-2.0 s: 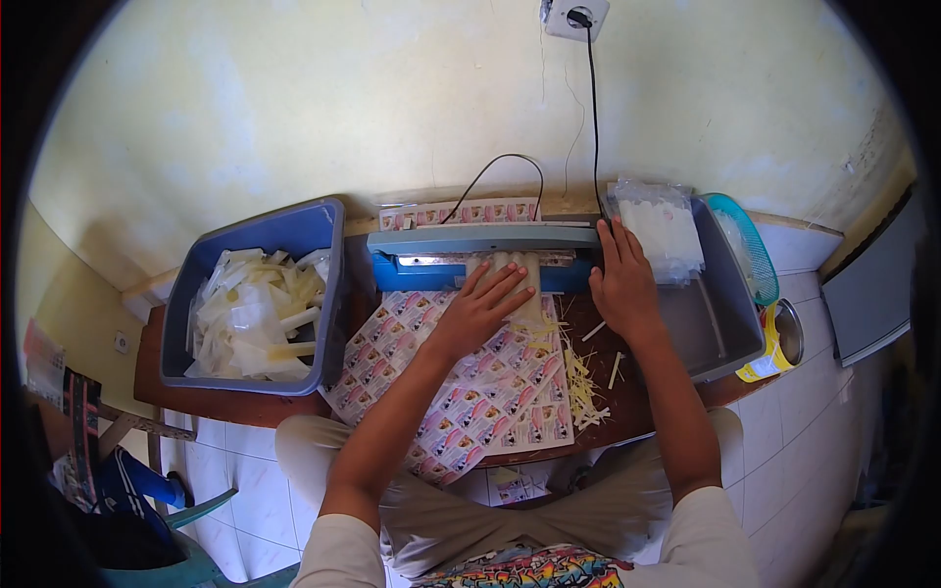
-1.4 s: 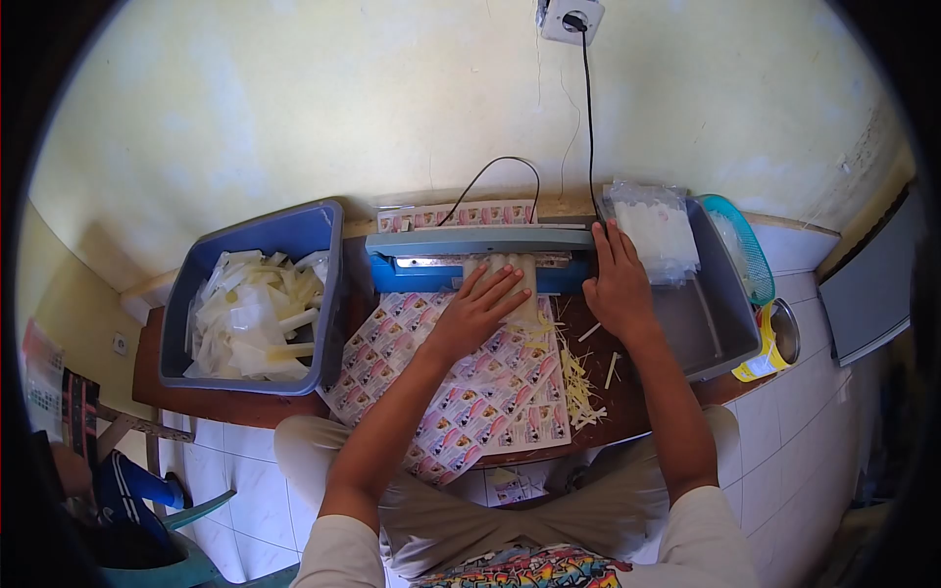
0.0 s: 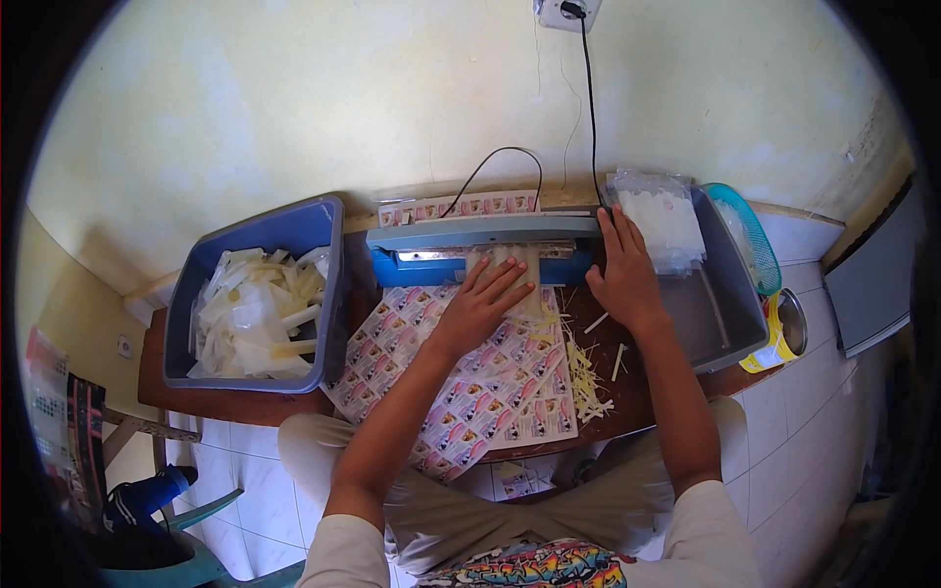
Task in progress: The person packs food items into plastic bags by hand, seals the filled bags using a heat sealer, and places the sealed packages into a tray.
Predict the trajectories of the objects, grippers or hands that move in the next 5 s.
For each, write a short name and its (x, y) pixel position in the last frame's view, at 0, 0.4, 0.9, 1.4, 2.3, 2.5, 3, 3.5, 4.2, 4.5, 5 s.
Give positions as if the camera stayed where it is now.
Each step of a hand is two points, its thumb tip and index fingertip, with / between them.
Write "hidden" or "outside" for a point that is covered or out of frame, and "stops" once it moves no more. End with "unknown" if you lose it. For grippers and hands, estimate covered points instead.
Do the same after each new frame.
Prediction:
clear bag filled with pale food sticks: (513, 276) (512, 277) (510, 278) (510, 280) (510, 280) (510, 280) (509, 283) (504, 285) (556, 304) (626, 290) (693, 291)
right hand: (598, 266)/(607, 210) (593, 252)/(605, 195) (593, 258)/(607, 210) (585, 270)/(606, 218) (586, 273)/(606, 220) (585, 273)/(606, 218) (563, 290)/(570, 251) (518, 296)/(532, 274) (585, 326)/(599, 292) (653, 310)/(657, 279) (714, 290)/(717, 272)

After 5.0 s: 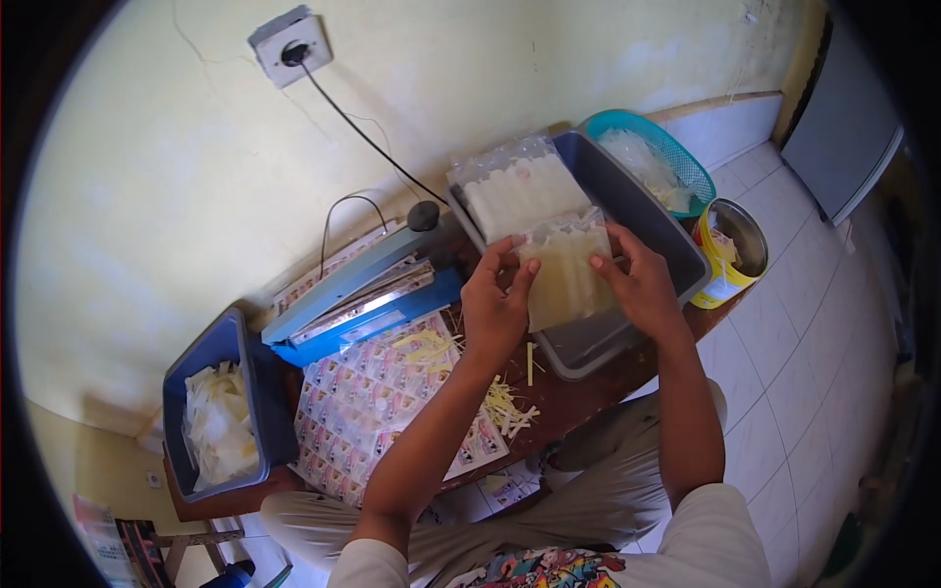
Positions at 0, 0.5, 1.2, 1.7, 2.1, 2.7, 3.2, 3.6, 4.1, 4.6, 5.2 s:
clear bag filled with pale food sticks: (565, 269) (580, 287) (579, 281) (586, 264) (601, 294) (587, 303) (587, 302) (592, 299) (581, 304) (568, 309) (568, 309)
left hand: (536, 263)/(519, 239) (555, 280)/(544, 240) (549, 284)/(539, 251) (558, 279)/(556, 261) (568, 313)/(571, 306) (553, 318)/(558, 319) (549, 310)/(548, 309) (553, 302)/(560, 292) (411, 333)/(415, 308) (356, 417)/(352, 399) (373, 423)/(371, 415)
right hand: (593, 257)/(596, 230) (599, 279)/(599, 255) (599, 275)/(598, 250) (610, 266)/(613, 243) (636, 291)/(621, 275) (615, 302)/(606, 283) (621, 295)/(601, 281) (613, 281)/(601, 265) (489, 319)/(486, 289) (416, 401)/(401, 381) (408, 395)/(409, 392)

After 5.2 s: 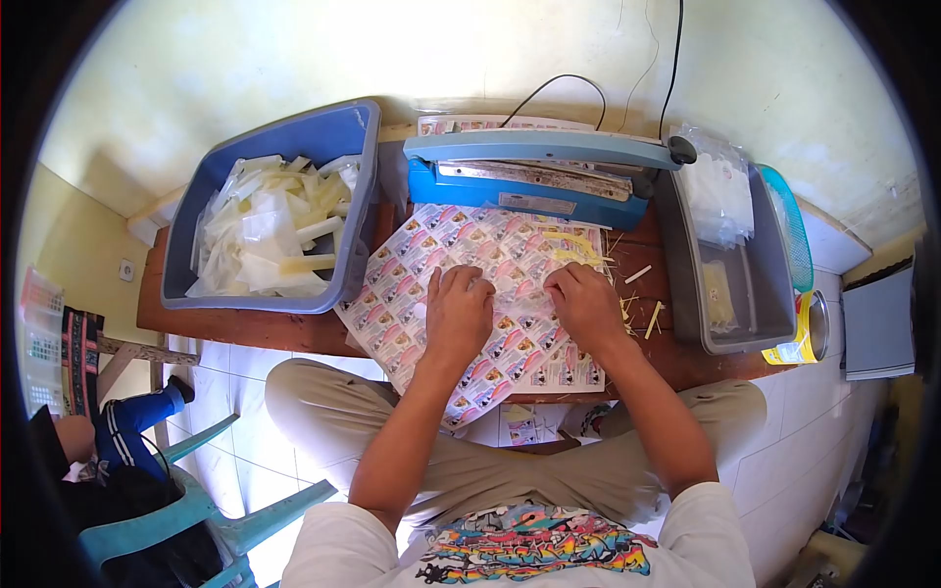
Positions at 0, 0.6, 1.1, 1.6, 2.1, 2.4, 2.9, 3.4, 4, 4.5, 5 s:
empty clear plastic bag: (518, 291) (534, 268) (564, 283) (565, 277) (565, 284) (558, 270) (557, 278) (556, 284) (554, 300) (549, 296) (561, 300)
left hand: (486, 300)/(488, 291) (515, 293)/(520, 276) (530, 300)/(547, 282) (553, 318)/(565, 296) (548, 322)/(564, 296) (518, 307)/(538, 288) (536, 311)/(541, 304) (532, 312)/(539, 302) (524, 314)/(533, 319) (480, 297)/(498, 303) (542, 335)/(555, 311)
right hand: (550, 289)/(554, 288) (565, 286)/(566, 275) (604, 292)/(603, 280) (592, 314)/(593, 303) (590, 326)/(586, 310) (607, 309)/(599, 296) (596, 312)/(596, 298) (604, 316)/(600, 302) (596, 318)/(592, 302) (607, 304)/(608, 299) (588, 320)/(586, 306)

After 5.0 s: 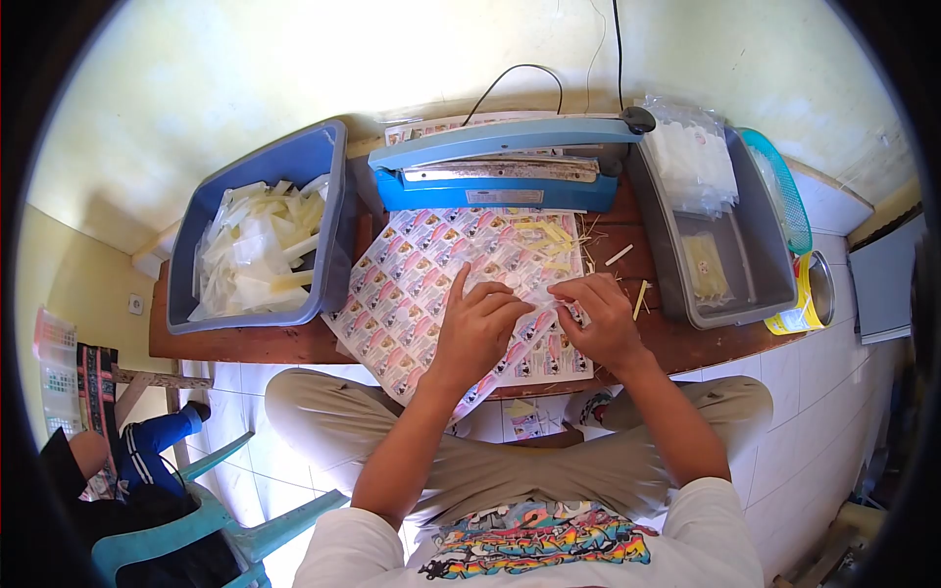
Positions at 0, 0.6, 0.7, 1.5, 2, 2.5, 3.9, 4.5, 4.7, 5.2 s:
empty clear plastic bag: (532, 288) (534, 287) (534, 289) (528, 278) (524, 273) (528, 278) (679, 239) (718, 266) (715, 269) (710, 258)
left hand: (519, 325)/(528, 300) (516, 314)/(522, 306) (517, 316)/(521, 305) (473, 280)/(474, 262) (469, 262)/(481, 263) (485, 290)/(476, 250) (634, 205)/(642, 202) (711, 222)/(720, 217) (711, 224)/(720, 220) (692, 224)/(706, 219)
right hand: (561, 306)/(555, 291) (568, 304)/(561, 291) (567, 302)/(561, 291) (590, 262)/(589, 253) (570, 275)/(573, 248) (588, 272)/(584, 260) (736, 236)/(741, 202) (761, 261)/(770, 243) (758, 260)/(770, 239) (740, 231)/(753, 207)

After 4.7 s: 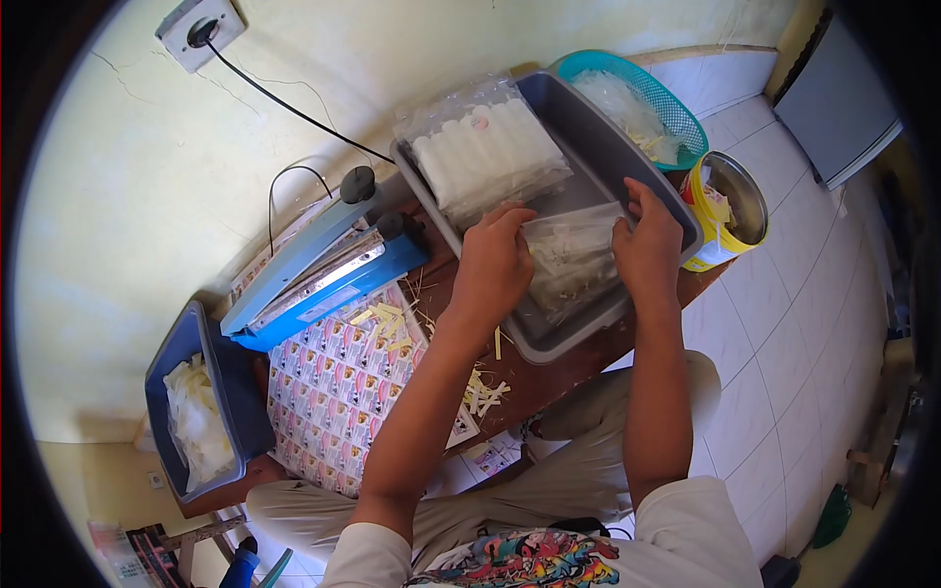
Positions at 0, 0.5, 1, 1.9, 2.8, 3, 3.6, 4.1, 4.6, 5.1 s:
empty clear plastic bag: (570, 257) (536, 268) stops
empty clear plastic bag: hidden hidden hidden (354, 417) (348, 395) (366, 387) (354, 391) (304, 411) (321, 392) (331, 400)
left hand: (520, 226)/(533, 212) (452, 276)/(465, 259) (331, 409)/(322, 393) (345, 426)/(334, 412) (382, 429)/(372, 413) (386, 432)/(360, 404) (366, 425)/(357, 420) (295, 425)/(286, 411) (293, 417)/(292, 405) (313, 414)/(298, 404)
right hand: (621, 219)/(628, 183) (530, 237)/(530, 197) (374, 398)/(354, 371) (378, 420)/(362, 403) (388, 384)/(367, 378) (399, 364)/(384, 357) (382, 371)/(379, 340) (363, 441)/(332, 378) (364, 451)/(334, 411) (380, 408)/(368, 403)

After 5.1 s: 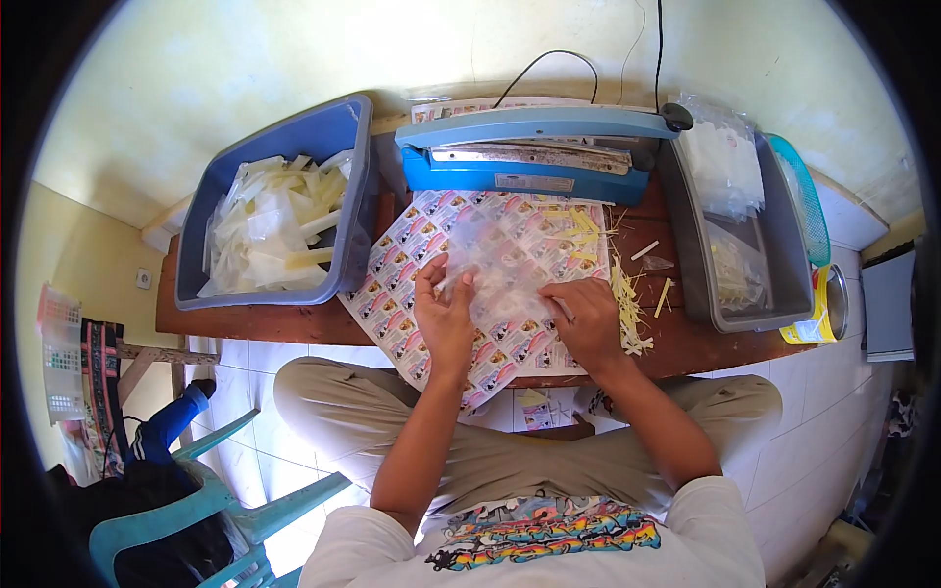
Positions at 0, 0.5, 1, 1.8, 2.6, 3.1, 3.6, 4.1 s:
empty clear plastic bag: (501, 269) (522, 281) (541, 300) (545, 312) hidden hidden hidden hidden
pale wrapped food stick: hidden hidden hidden hidden hidden (307, 213) (305, 217) (290, 188)
left hand: (471, 273)/(447, 256) (524, 325)/(530, 303) (519, 316)/(528, 293) (518, 335)/(514, 299) (279, 205)/(286, 184) (276, 226)/(285, 207) (286, 228)/(286, 214) (282, 206)/(268, 191)
right hand: (548, 303)/(546, 291) (551, 313)/(548, 288) (569, 297)/(561, 278) (577, 333)/(576, 286) (323, 194)/(311, 171) (321, 217)/(311, 204) (310, 221)/(313, 210) (283, 191)/(282, 180)

